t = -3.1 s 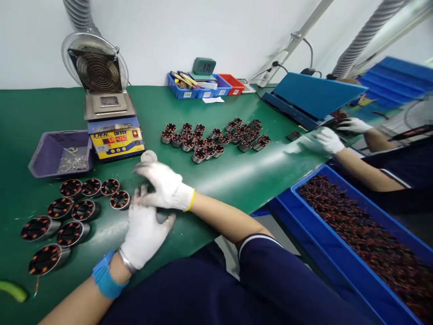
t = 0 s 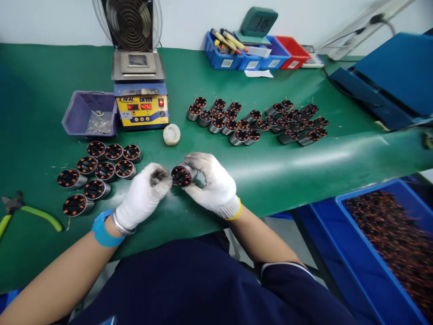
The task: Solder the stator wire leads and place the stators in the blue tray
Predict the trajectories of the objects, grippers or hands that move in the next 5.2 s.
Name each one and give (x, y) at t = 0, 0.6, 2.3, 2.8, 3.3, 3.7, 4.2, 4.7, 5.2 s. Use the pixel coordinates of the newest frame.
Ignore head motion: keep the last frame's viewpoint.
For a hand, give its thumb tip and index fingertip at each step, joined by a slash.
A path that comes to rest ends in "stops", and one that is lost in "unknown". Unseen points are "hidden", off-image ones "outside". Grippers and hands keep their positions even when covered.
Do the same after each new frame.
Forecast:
copper-wound metal stator: (182, 175) (189, 136) hidden hidden hidden (146, 161) (159, 80) (145, 50) (157, 97)
left hand: (169, 179)/(165, 181) (172, 176)/(171, 180) (176, 180)/(175, 163) (176, 178)/(174, 162) (182, 187)/(180, 170) (186, 199)/(187, 179) stops
right hand: (186, 181)/(183, 162) (187, 146)/(188, 128) (115, 46)/(120, 41) (130, 33)/(143, 30) unknown

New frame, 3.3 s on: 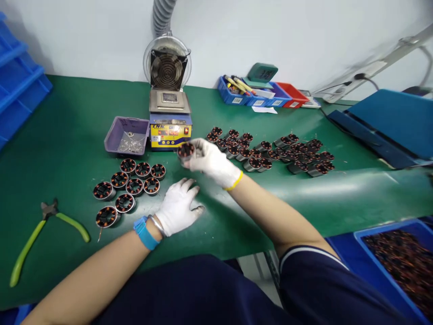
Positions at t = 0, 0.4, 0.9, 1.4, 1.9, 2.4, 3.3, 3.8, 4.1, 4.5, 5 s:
copper-wound metal stator: hidden (176, 181) (194, 116) (181, 92) (192, 129) (133, 196) stops
copper-wound metal stator: (231, 152) (231, 152) (231, 152) (231, 152) (231, 152) (231, 152) (231, 149) (185, 195) (178, 198) (178, 201) (169, 196)
left hand: (201, 208)/(200, 191) (206, 221)/(206, 200) (206, 222)/(204, 201) (205, 221)/(204, 202) (206, 221)/(204, 202) (209, 229)/(206, 207) (194, 200)/(191, 186) unknown

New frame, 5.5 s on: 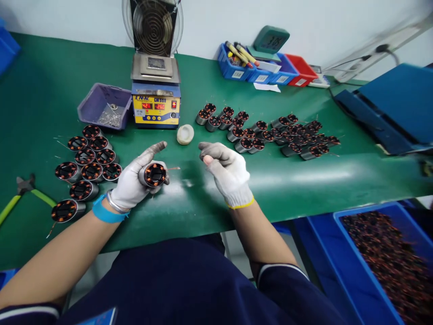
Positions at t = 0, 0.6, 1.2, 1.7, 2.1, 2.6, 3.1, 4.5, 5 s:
copper-wound metal stator: (154, 175) (170, 174) (166, 174) (173, 173) (186, 164) (190, 164) (198, 157) (200, 132) (184, 83)
left hand: (155, 150)/(168, 145) (159, 161)/(160, 169) (151, 147)/(160, 159) (168, 158)/(178, 176) (172, 174)/(170, 178) (159, 152)/(156, 161) (147, 148)/(153, 163) (178, 168)/(176, 175) (178, 169)/(177, 176)
right hand: (194, 163)/(195, 166) (180, 170)/(178, 172) (175, 167)/(171, 169) (185, 180)/(180, 147) (188, 174)/(182, 151) (190, 174)/(188, 150) (196, 164)/(201, 142) (198, 130)/(198, 128) unknown

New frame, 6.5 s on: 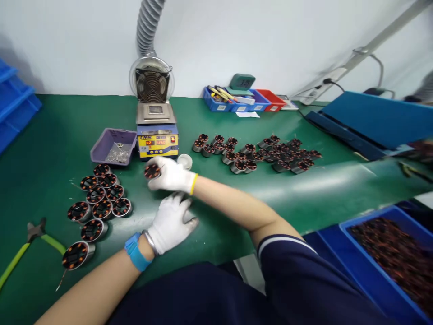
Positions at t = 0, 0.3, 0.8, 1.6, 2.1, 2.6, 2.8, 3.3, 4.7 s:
copper-wound metal stator: (153, 172) (134, 195) stops
copper-wound metal stator: (198, 145) (198, 145) (198, 145) (200, 168) (174, 197) (177, 221) (173, 204) (177, 200) (196, 184)
left hand: (195, 217)/(192, 204) (185, 211)/(175, 207) (178, 197)/(166, 179) (180, 190)/(176, 184) (169, 185)/(172, 194) unknown
right hand: (148, 183)/(145, 167) (135, 215)/(126, 185) (199, 146)/(195, 138) (195, 176)/(196, 172) (187, 204)/(185, 200) (180, 212)/(175, 216) (182, 204)/(177, 208) (220, 183)/(214, 182) (195, 192)/(193, 172)

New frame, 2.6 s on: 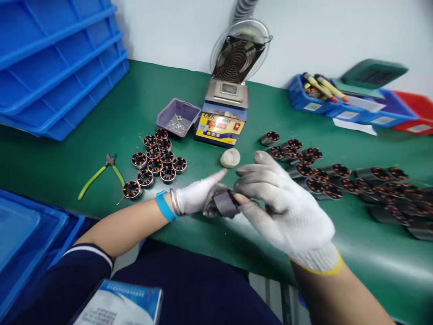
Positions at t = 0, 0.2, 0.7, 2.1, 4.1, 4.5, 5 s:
copper-wound metal stator: (226, 203) (227, 186) (231, 185) (254, 180) hidden (256, 51) (222, 115)
right hand: (237, 196)/(232, 197) (244, 190)/(240, 190) (309, 187)/(296, 182) (248, 187)/(257, 165) (240, 75)/(237, 68) (237, 67)/(243, 68) unknown

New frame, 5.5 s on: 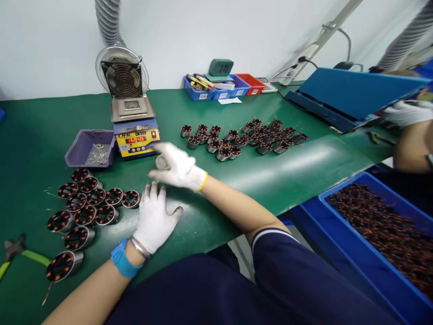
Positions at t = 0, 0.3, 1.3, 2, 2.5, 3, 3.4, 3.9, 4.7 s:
copper-wound metal stator: (194, 142) (192, 143) (169, 206) (167, 203) (165, 201) (176, 188) (178, 189) (181, 161) (171, 154)
left hand: (179, 206)/(169, 190) (177, 204)/(168, 186) (162, 194)/(166, 202) (152, 183)/(163, 195) (155, 187)/(169, 198) (159, 197)/(155, 204) (143, 189)/(143, 195) (178, 202)/(170, 193) (175, 202)/(171, 189)
right hand: (151, 173)/(148, 147) (194, 148)/(190, 135) (175, 194)/(177, 197) unknown

